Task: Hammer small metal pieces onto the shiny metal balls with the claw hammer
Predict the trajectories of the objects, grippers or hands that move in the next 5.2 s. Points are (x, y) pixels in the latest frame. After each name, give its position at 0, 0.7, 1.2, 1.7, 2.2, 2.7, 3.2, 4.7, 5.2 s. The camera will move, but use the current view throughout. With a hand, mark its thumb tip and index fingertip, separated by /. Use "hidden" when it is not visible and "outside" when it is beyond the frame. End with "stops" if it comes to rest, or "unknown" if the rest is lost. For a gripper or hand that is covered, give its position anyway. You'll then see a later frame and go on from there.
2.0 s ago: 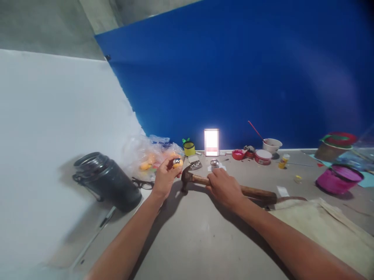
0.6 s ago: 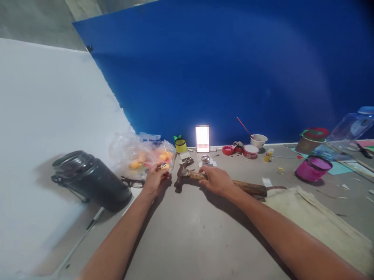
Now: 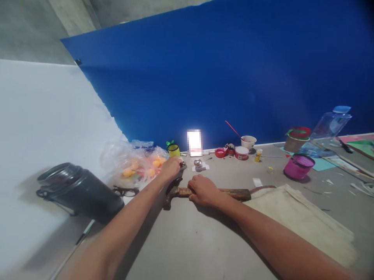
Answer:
claw hammer with wooden handle: (205, 194) (204, 193) (211, 195) (211, 195) (211, 195) (211, 195) (211, 195) (208, 171) (204, 172)
yellow and shiny metal ball: hidden hidden hidden (175, 186) (177, 186) (177, 189) (178, 190) (159, 179) (164, 182)
left hand: (180, 167)/(181, 169) (179, 163)/(180, 167) (184, 181)/(186, 186) (180, 186)/(181, 182) (184, 191)/(183, 181) (182, 194)/(183, 183) (182, 194)/(183, 184) (167, 180)/(164, 172) (172, 184)/(171, 176)
right hand: (191, 197)/(191, 192) (191, 197)/(190, 190) (184, 181)/(182, 181) (182, 184)/(185, 183) (181, 187)/(184, 188) (179, 190)/(185, 192) (179, 191)/(185, 194) (195, 171)/(195, 168) (192, 170)/(193, 169)

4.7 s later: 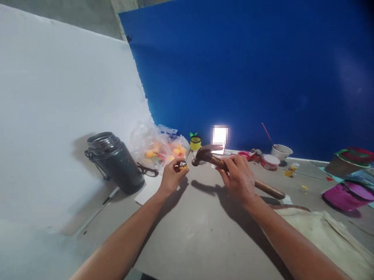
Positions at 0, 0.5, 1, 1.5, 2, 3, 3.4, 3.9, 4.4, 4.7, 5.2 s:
claw hammer with wooden handle: (235, 171) (232, 171) (236, 174) (229, 196) (223, 196) (222, 195) (222, 195) (231, 198) stops
yellow and shiny metal ball: (182, 166) (186, 170) (186, 169) (182, 165) hidden hidden hidden hidden (194, 177) (195, 179) (197, 183)
left hand: (189, 169)/(186, 161) (194, 174)/(193, 166) (192, 173)/(190, 165) (186, 170)/(186, 162) (197, 157)/(200, 159) (199, 159)/(201, 161) (199, 156)/(199, 157) (203, 167)/(199, 168) (204, 180)/(201, 181) (202, 185)/(200, 173) (203, 189)/(205, 178)
right hand: (219, 167)/(220, 164) (219, 166)/(218, 164) (217, 169)/(217, 165) (206, 190)/(208, 187) (202, 193)/(205, 188) (202, 194)/(205, 188) (203, 194)/(205, 188) (204, 177)/(202, 173) (204, 178)/(205, 179) (206, 177)/(208, 180) (202, 182)/(204, 185)

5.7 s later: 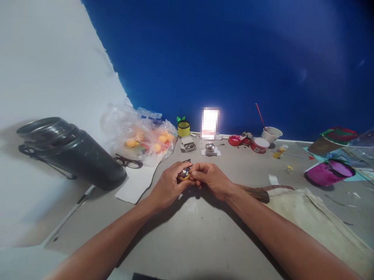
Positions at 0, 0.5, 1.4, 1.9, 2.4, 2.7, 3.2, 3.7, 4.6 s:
claw hammer with wooden handle: (221, 187) (221, 187) (218, 185) (220, 165) (219, 159) (220, 162) (218, 185) (215, 183) (216, 183)
yellow and shiny metal ball: (185, 174) (184, 177) (170, 159) (170, 164) (171, 161) (169, 159) (162, 152) (170, 156) hidden
left hand: (192, 179)/(194, 168) (195, 184)/(195, 171) (176, 164)/(176, 150) (178, 167)/(180, 161) (181, 168)/(179, 159) (177, 165)/(176, 155) (168, 157)/(166, 146) (175, 160)/(176, 149) (185, 146)/(187, 147)
right hand: (189, 173)/(193, 176) (189, 177)/(191, 177) (198, 185)/(200, 180) (205, 160)/(203, 159) (206, 157)/(205, 156) (205, 160)/(203, 156) (197, 182)/(194, 178) (191, 183)/(195, 178) (191, 183)/(194, 177)

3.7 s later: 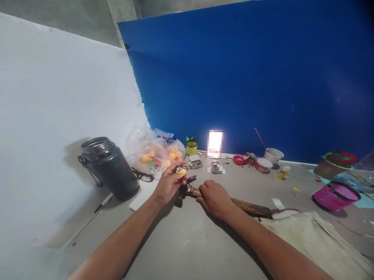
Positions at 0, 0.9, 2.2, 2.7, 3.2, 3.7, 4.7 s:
claw hammer with wooden handle: (221, 200) (222, 199) (219, 198) (229, 201) stops
yellow and shiny metal ball: (182, 170) hidden hidden hidden hidden (192, 188) (198, 182)
left hand: (186, 174)/(186, 164) (193, 163)/(195, 164) (196, 159)/(197, 161) (204, 183)/(198, 187) (203, 186)/(201, 188) (196, 171)/(201, 183) (203, 190)/(203, 178)
right hand: (198, 199)/(202, 195) (198, 199)/(201, 193) (196, 199)/(200, 193) (200, 183)/(194, 179) (201, 185)/(194, 181) (205, 181)/(202, 182) (205, 178)/(208, 183)

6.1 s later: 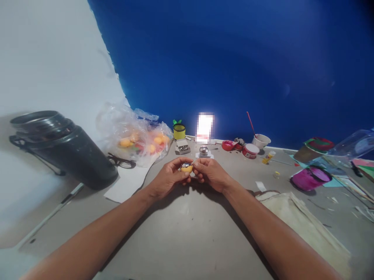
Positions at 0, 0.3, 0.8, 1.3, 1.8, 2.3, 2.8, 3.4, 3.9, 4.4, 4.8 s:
yellow and shiny metal ball: (186, 167) (186, 168) (185, 166) (185, 165) (184, 165) (187, 165) (187, 166) (187, 167) (187, 167) (188, 165) (174, 155)
left hand: (193, 173)/(192, 163) (194, 175)/(193, 164) (188, 171)/(190, 158) (188, 168)/(190, 159) (187, 167)/(190, 158) (187, 168)/(190, 157) (188, 169)/(191, 159) (189, 169)/(192, 160) (191, 170)/(192, 160) (189, 167)/(191, 157) (180, 161)/(178, 149)
right hand: (192, 163)/(196, 171) (191, 164)/(196, 172) (199, 157)/(203, 165) (195, 161)/(199, 169) (196, 160)/(200, 168) (195, 162)/(198, 170) (193, 163)/(196, 171) (192, 164)/(196, 172) (190, 165)/(196, 172) (193, 159)/(196, 169) (187, 185)/(192, 181)

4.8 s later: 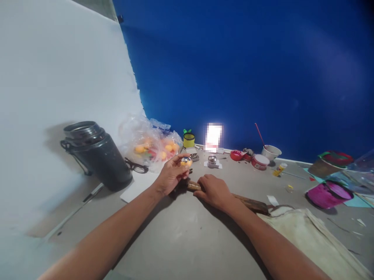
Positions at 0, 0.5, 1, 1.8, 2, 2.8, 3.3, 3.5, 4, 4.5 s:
claw hammer with wooden handle: (220, 194) (227, 171) (226, 174) (224, 195) (220, 196) stops
yellow and shiny metal ball: (186, 162) (181, 164) (183, 170) (177, 160) (178, 161) (177, 160) (177, 160) (177, 160) (189, 167) (190, 170)
left hand: (192, 167)/(190, 157) (186, 169)/(186, 162) (191, 172)/(190, 171) (182, 164)/(181, 154) (183, 165)/(182, 156) (182, 164)/(180, 155) (184, 163)/(180, 155) (184, 163)/(180, 155) (193, 172)/(192, 162) (197, 177)/(195, 166)
right hand: (197, 193)/(202, 189) (211, 166)/(213, 165) (209, 168)/(209, 163) (202, 190)/(201, 184) (197, 188)/(200, 186) (191, 156)/(190, 154) (191, 157)/(190, 154) (192, 153)/(190, 152) (195, 166)/(198, 168) (196, 172)/(197, 172)

